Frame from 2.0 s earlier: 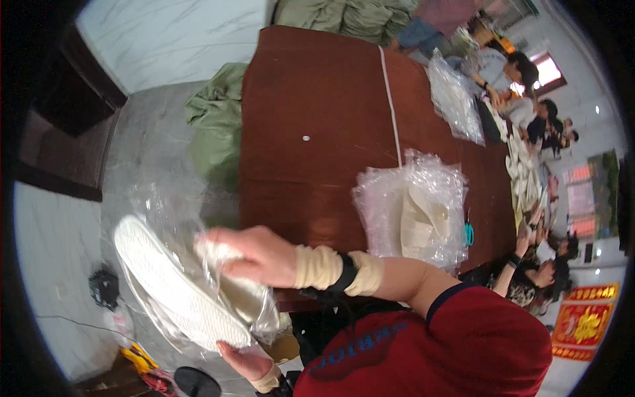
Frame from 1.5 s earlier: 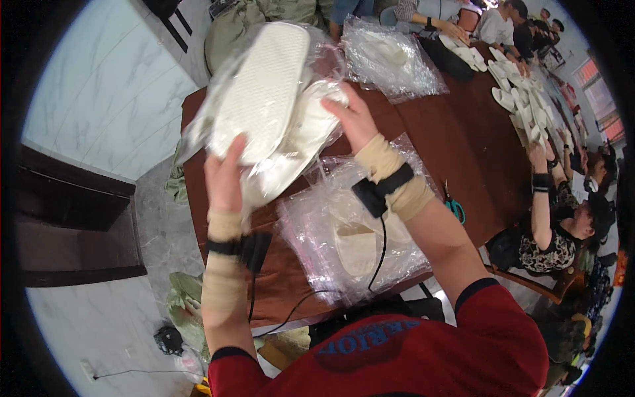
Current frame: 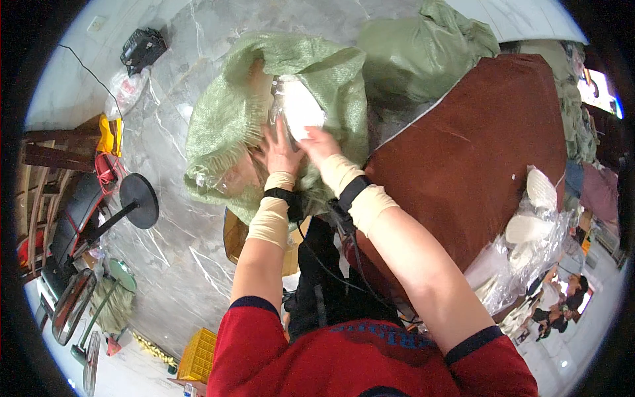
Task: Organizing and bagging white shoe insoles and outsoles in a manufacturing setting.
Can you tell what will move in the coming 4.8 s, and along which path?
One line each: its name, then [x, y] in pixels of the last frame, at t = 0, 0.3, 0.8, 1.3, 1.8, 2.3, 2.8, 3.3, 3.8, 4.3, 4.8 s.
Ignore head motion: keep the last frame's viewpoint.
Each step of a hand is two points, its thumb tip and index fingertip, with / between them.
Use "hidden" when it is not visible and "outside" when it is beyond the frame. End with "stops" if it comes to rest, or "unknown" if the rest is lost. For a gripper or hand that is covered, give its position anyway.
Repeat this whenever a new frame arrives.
bundle of bagged white slippers: [298, 107] [290, 122] [284, 132] [243, 183] [478, 251] [490, 202] [480, 178] [558, 216] [524, 250] [533, 227] [533, 227]
left hand: [289, 147]/[273, 121] [272, 154]/[259, 134] [264, 171]/[260, 150] [262, 241]/[253, 213] [394, 345]/[413, 323] [468, 263]/[485, 250] [512, 195]/[523, 171] [551, 288]/[568, 272] [535, 291]/[551, 286] [436, 269]/[445, 247] [423, 301]/[427, 286]
right hand: [299, 143]/[300, 133] [313, 135]/[334, 111] [311, 141]/[314, 132] [300, 216]/[286, 172] [413, 316]/[472, 310] [480, 267]/[492, 254] [477, 248]/[489, 230] [526, 297]/[542, 274] [506, 299]/[509, 291] [464, 304]/[475, 299] [482, 304]/[489, 300]

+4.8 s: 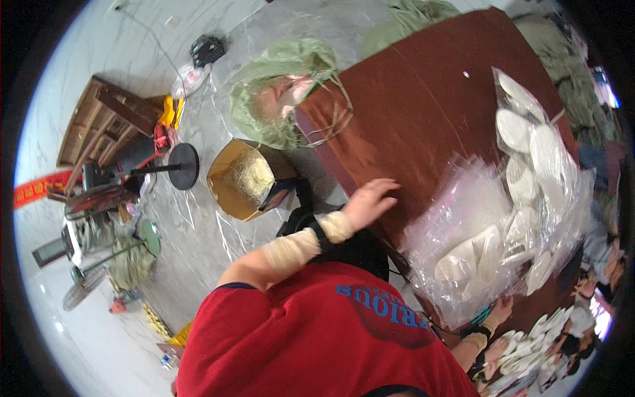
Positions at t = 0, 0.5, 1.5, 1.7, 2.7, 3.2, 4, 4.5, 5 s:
green woven sack: [402, 22] [402, 22] [402, 22] [402, 22] [402, 22] [402, 22] [423, 23] [436, 4] [437, 7]
left hand: [390, 202]/[393, 183] [209, 192]/[209, 187] [172, 141]/[176, 141] [165, 140]/[169, 142] [208, 8]/[212, 11] outside [419, 20]/[422, 22] outside [449, 19]/[462, 23]
right hand: [499, 296]/[509, 292] [500, 213]/[508, 198] [328, 66]/[340, 49] [272, 59]/[283, 47] [276, 35]/[292, 31] [317, 12]/[332, 15] [401, 4]/[408, 12] [423, 22]/[430, 29] [429, 25]/[434, 32]

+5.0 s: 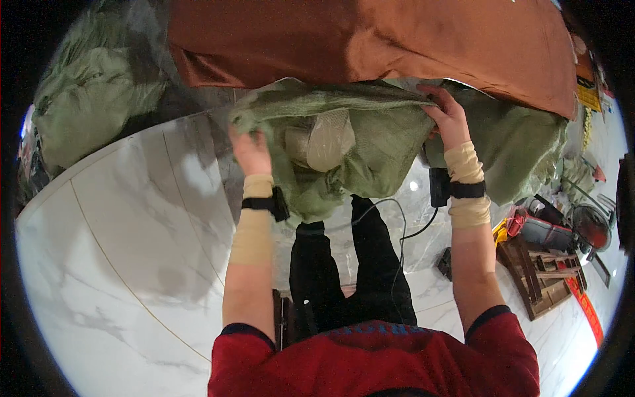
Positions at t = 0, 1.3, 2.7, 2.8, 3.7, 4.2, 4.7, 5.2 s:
green woven sack: [332, 144] [340, 138] [559, 219] [559, 219] [333, 138] [336, 141] [348, 142] [348, 142]
bundle of bagged white slippers: hidden hidden hidden hidden hidden hidden [312, 210] outside
left hand: [254, 137]/[234, 119] [314, 166]/[302, 158] unknown
right hand: [414, 102]/[411, 84] [376, 145]/[378, 126] unknown

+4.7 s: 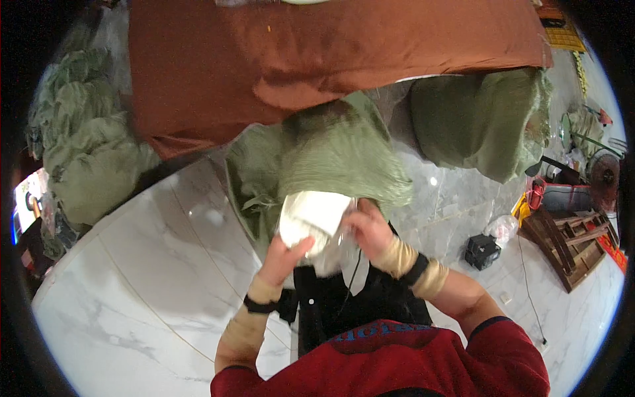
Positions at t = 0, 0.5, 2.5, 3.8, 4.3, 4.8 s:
green woven sack: [317, 164] [317, 164] [311, 164] [329, 138] stops
bundle of bagged white slippers: [317, 226] outside hidden outside stops
bundle of bagged white slippers: hidden hidden hidden [361, 227] [455, 90] hidden

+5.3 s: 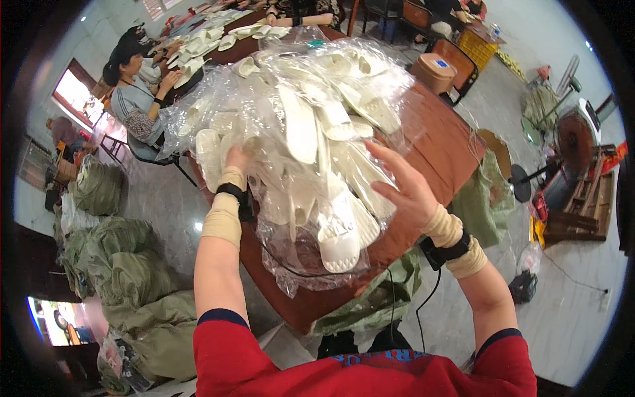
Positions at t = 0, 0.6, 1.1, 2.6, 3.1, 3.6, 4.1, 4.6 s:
green woven sack: [377, 298] [393, 285] [385, 284] [409, 283] stops
bundle of bagged white slippers: [293, 124] [299, 148] hidden hidden hidden hidden hidden hidden
bundle of bagged white slippers: hidden [389, 294] hidden [466, 97] [249, 19] [260, 76] stops
bagged pair of white slippers: hidden hidden hidden hidden hidden [172, 164] [210, 182] [207, 178]
left hand: [237, 151]/[231, 148] [372, 311]/[374, 308] [365, 299]/[352, 299] [471, 171]/[449, 157] [213, 35]/[210, 37] [236, 105]/[224, 96] [237, 196]/[218, 190] [226, 199]/[216, 195]
right hand: [369, 187]/[364, 146] [411, 292]/[409, 291] [373, 303]/[377, 299] [507, 203]/[506, 164] [239, 62]/[240, 42] [249, 109]/[249, 87] [235, 116]/[230, 95] [232, 125]/[216, 98]

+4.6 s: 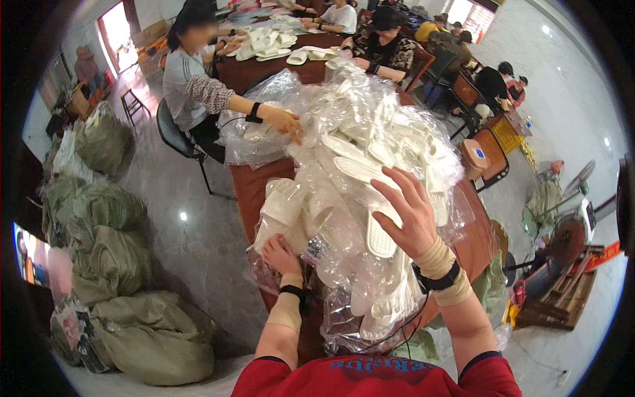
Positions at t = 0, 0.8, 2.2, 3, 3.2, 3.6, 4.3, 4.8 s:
green woven sack: [417, 345] [417, 345] [417, 345] [351, 345] [359, 353] [364, 345] [381, 351] [397, 356]
bagged pair of white slippers: [279, 216] [286, 191] hidden hidden hidden hidden hidden hidden
bundle of bagged white slippers: hidden hidden hidden [340, 360] [345, 362] [356, 367] [483, 365] [521, 206]
left hand: [285, 240]/[276, 232] [280, 199]/[281, 195] [418, 366]/[427, 356] [347, 345]/[338, 333] [357, 353]/[350, 344] [352, 353]/[351, 347] [469, 378]/[473, 371] [487, 196]/[491, 176]
right hand: [379, 212]/[380, 180] [435, 322]/[434, 315] [401, 368]/[407, 356] [350, 354]/[352, 349] [360, 359]/[362, 356] [373, 359]/[372, 354] [494, 382]/[496, 367] [539, 242]/[555, 222]

